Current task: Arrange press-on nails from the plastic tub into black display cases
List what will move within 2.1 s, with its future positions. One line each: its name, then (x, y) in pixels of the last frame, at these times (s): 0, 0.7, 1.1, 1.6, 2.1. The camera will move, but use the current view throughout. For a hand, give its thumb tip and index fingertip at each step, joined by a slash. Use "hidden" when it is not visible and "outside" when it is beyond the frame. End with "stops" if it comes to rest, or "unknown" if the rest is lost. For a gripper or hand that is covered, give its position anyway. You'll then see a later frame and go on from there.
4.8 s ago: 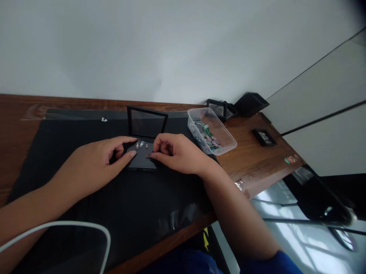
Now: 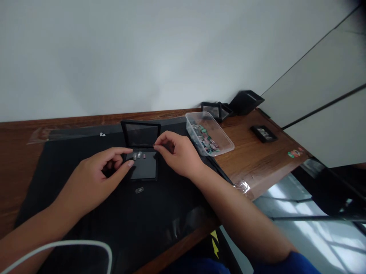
pink and white press-on nail: (154, 147) (153, 155) (152, 155) stops
right hand: (156, 147)/(155, 147) (160, 152)/(148, 145) (155, 157)/(149, 150) (145, 159)/(147, 157) (154, 160)/(148, 153)

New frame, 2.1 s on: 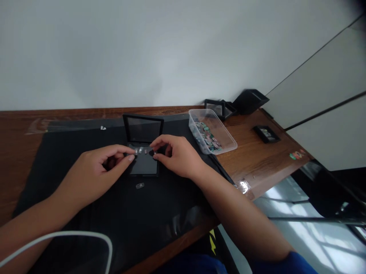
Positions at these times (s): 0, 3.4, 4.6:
pink and white press-on nail: (153, 154) (145, 150) (145, 150)
translucent glossy press-on nail: (140, 186) (138, 166) (140, 167)
left hand: (132, 157)/(133, 155) (139, 164)/(136, 165) (138, 165)/(137, 166)
right hand: (155, 156)/(149, 149) (159, 220)/(172, 193) (130, 178)/(141, 158)

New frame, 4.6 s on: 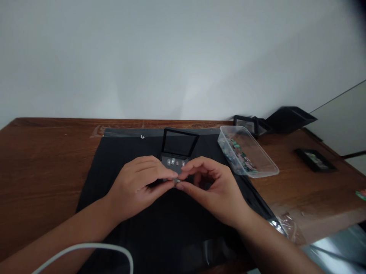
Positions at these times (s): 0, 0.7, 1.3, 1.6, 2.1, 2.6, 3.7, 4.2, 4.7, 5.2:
left hand: (176, 178)/(175, 179) (177, 180)/(176, 182) (173, 179)/(172, 186) (173, 178)/(169, 188) (171, 181)/(171, 189) (170, 183)/(170, 190) (174, 174)/(176, 178) (171, 171)/(174, 175) (177, 178)/(179, 177) (179, 181)/(181, 177)
right hand: (170, 190)/(179, 172) (171, 195)/(181, 171) (174, 191)/(178, 170) (173, 189)/(177, 177) (175, 187)/(177, 181) (177, 188)/(179, 179) (186, 167)/(188, 158) (172, 182)/(175, 176) (175, 181)/(179, 185) (173, 184)/(177, 184)

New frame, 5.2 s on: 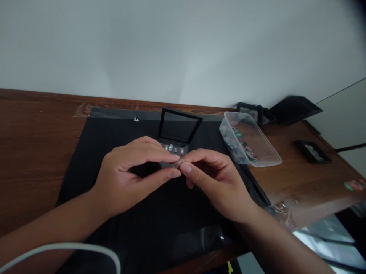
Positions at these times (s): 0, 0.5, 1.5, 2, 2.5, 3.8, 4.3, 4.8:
translucent glossy press-on nail: (178, 164) (178, 162) (183, 166) (183, 170) (185, 170) (178, 170) (178, 174) (178, 174)
left hand: (179, 169)/(182, 164) (174, 164)/(182, 160) (177, 170)/(182, 171) (173, 172)/(182, 175) (170, 171)/(179, 174) (169, 171)/(177, 176) (166, 176)/(172, 183) (163, 175)/(173, 179)
right hand: (173, 172)/(177, 172) (174, 171)/(176, 172) (183, 159)/(185, 175) (180, 164)/(187, 176) (176, 169)/(191, 175) (174, 172)/(176, 171) (171, 187)/(177, 174) (173, 176)/(176, 175)

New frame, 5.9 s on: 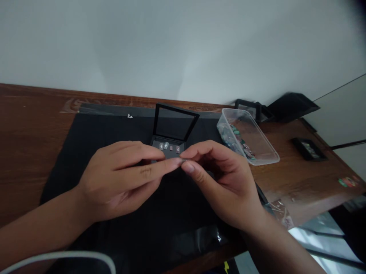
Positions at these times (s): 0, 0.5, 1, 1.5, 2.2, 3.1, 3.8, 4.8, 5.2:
pale pink glitter press-on nail: (161, 146) (161, 146) (161, 146) (161, 146) hidden hidden hidden (162, 152) (161, 155)
translucent glossy press-on nail: (180, 161) (179, 154) (180, 153) (180, 151) (181, 148) (181, 153) (177, 154) (177, 153) (176, 157)
left hand: (160, 165)/(178, 170) (158, 151)/(166, 144) (159, 155)/(166, 154) (160, 158)/(167, 153) (154, 150)/(165, 145) (158, 152)/(164, 146) (158, 150)/(164, 151) (160, 148)/(156, 150) (161, 150)/(155, 154)
right hand: (175, 162)/(180, 161) (181, 150)/(181, 152) (183, 152)/(182, 154) (182, 149)/(181, 153) (184, 149)/(185, 153) (183, 157)/(182, 152) (183, 158)/(176, 156) (177, 151)/(180, 159) (178, 159)/(180, 160)

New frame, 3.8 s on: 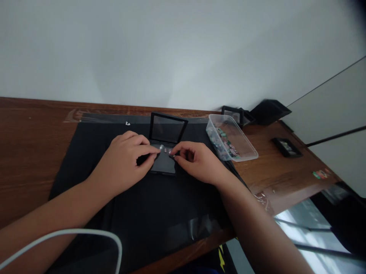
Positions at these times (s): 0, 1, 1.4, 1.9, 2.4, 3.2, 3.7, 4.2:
left hand: (154, 152)/(160, 154) (155, 150)/(152, 153) (156, 152)/(151, 157) (157, 152)/(160, 153) (158, 154)/(161, 154) (160, 150)/(158, 150) (158, 150)/(160, 148) (157, 153)/(159, 146)
right hand: (177, 159)/(170, 157) (171, 153)/(175, 160) (173, 160)/(174, 161) (172, 160)/(167, 159) (170, 157)/(170, 153) (166, 164)/(175, 172) unknown

